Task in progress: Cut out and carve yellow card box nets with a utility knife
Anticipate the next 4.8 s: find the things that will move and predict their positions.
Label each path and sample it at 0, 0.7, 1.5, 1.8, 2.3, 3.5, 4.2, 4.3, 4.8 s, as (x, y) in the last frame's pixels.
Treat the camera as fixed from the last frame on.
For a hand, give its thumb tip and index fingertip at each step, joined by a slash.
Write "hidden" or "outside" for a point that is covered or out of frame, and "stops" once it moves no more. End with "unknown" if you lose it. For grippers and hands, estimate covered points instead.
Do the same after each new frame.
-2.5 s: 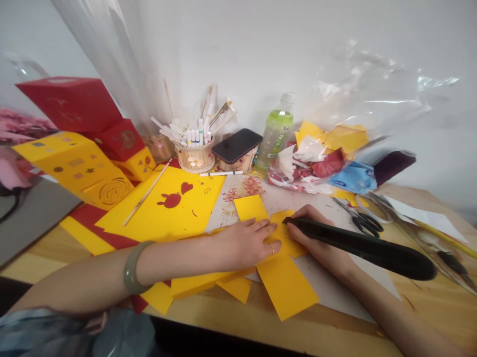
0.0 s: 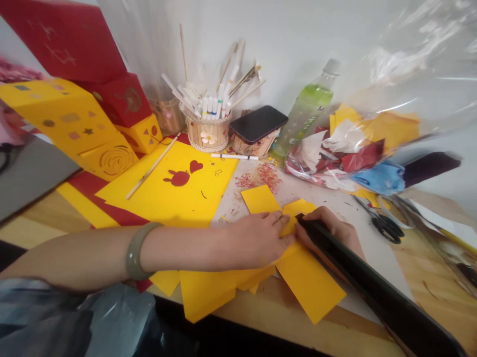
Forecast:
black utility knife: (373, 290) (395, 284) (421, 236) (397, 239) (390, 243) (384, 282) (390, 288) (391, 288) (396, 282)
left hand: (279, 243)/(291, 233) (274, 243)/(293, 234) (275, 246)/(292, 235) (278, 236)/(288, 229) (280, 237)/(287, 228) (280, 238)/(285, 229) (279, 239)/(279, 229) stops
right hand: (296, 226)/(306, 227) (307, 240)/(310, 237) (316, 214)/(319, 210) (306, 215)/(306, 213) (302, 218)/(302, 214) (298, 227)/(306, 227) (301, 231)/(305, 229) (302, 232)/(305, 230) (304, 234)/(308, 232)

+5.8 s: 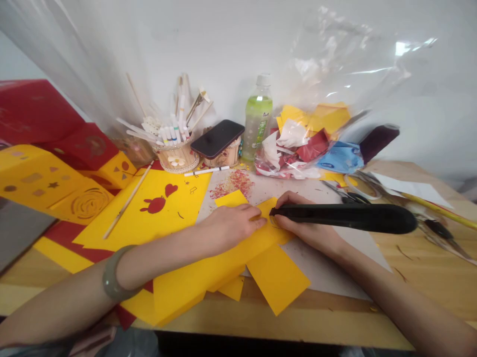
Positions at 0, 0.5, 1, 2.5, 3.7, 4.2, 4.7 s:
black utility knife: (343, 216) (344, 244) (347, 255) (354, 250) (352, 237) (350, 236) (349, 216)
left hand: (249, 225)/(262, 223) (254, 229)/(260, 223) (255, 229)/(260, 223) (254, 229)/(259, 223) (252, 228)/(257, 222) (252, 227)/(257, 221) (266, 227)/(262, 214)
right hand: (276, 217)/(278, 213) (274, 222)/(276, 219) (274, 228)/(276, 224) (276, 232)/(281, 228) (276, 227)/(278, 223) (275, 223)/(277, 219) (282, 208)/(285, 203)

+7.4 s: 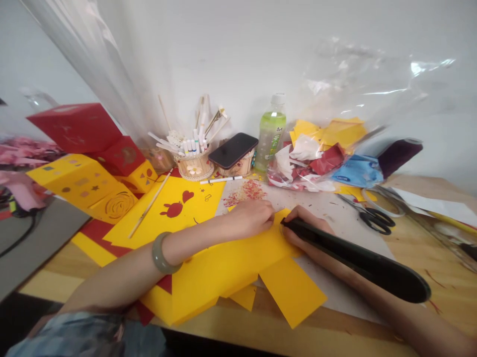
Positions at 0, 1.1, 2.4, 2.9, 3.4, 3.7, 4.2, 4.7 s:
yellow card box net with rose cutout: (248, 256) (247, 255) (263, 257) (251, 255) (256, 261) (259, 257) (333, 268) (357, 284)
black utility knife: (354, 257) (366, 237) (418, 227) (405, 228) (370, 228) (380, 227) outside (446, 325)
left hand: (268, 218)/(268, 223) (269, 219)/(269, 223) (317, 116)/(344, 104) (271, 230)/(273, 218) (279, 235)/(282, 224) (281, 223)/(282, 224) (318, 208)/(315, 222) (345, 233)/(325, 237)
right hand: (287, 230)/(288, 228) (291, 222)/(294, 219) (328, 205)/(327, 203) (325, 195)/(329, 197) (314, 201)/(313, 202) (312, 206)/(309, 207) (334, 213)/(348, 206) (346, 241)/(367, 246)

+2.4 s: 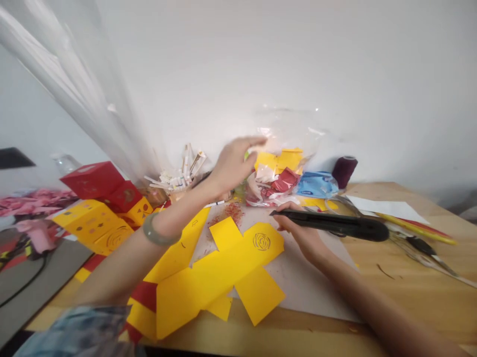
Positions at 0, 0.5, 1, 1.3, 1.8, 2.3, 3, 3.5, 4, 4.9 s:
yellow card box net with rose cutout: (231, 266) (226, 267) (228, 271) (228, 266) (237, 249) (247, 256) (247, 254) (232, 243) (237, 250) (228, 245)
black utility knife: (332, 223) (323, 225) (307, 229) (309, 227) (343, 263) (320, 281) (381, 279) (357, 238) (343, 213) (293, 223)
left hand: (250, 156)/(266, 147) (245, 244)/(248, 234) (251, 248)/(254, 238) (251, 236)/(252, 237) (249, 217)/(250, 227) (255, 230)/(256, 237) (254, 231)/(253, 232) (255, 205)/(260, 202) (260, 240)/(260, 236) (252, 277)/(253, 274)
right hand: (276, 215)/(277, 214) (275, 208)/(281, 209) (270, 214)/(272, 215) (266, 218)/(267, 219) (270, 220)/(277, 214) (269, 238)/(277, 238) (283, 219)/(290, 215) unknown

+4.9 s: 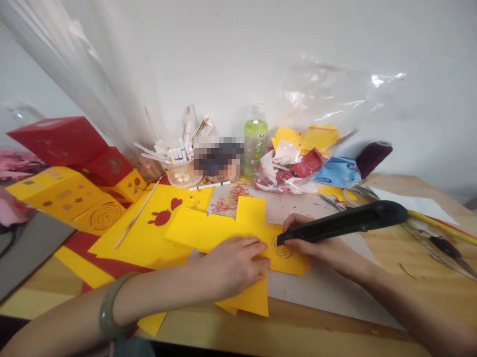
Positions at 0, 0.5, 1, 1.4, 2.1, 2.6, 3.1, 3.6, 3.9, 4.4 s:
yellow card box net with rose cutout: (238, 234) (237, 234) (237, 233) (238, 233) (240, 251) (236, 251) (237, 251) (238, 234) (237, 217) (251, 189)
black utility knife: (343, 222) (351, 224) (350, 226) (350, 226) (336, 269) (319, 263) stops
black-handled scissors: (339, 205) (339, 205) (339, 205) (339, 205) (339, 205) (339, 205) (357, 213) (328, 222) (341, 216) (362, 208)
left hand: (266, 270)/(265, 266) (266, 267)/(271, 252) (263, 265)/(275, 253) (264, 265)/(271, 253) (268, 249)/(280, 223) (263, 219)/(264, 219) (233, 289)/(222, 295) (240, 271)/(223, 265) (234, 266)/(215, 261) (210, 232)/(230, 226)
right hand: (285, 239)/(286, 236) (289, 235)/(291, 231) (289, 237)/(289, 231) (289, 237)/(289, 232) (355, 236)/(335, 230) (370, 219)/(363, 215) (362, 217)/(358, 208) (330, 234)/(329, 218) (341, 218)/(330, 221) (338, 215)/(339, 199)

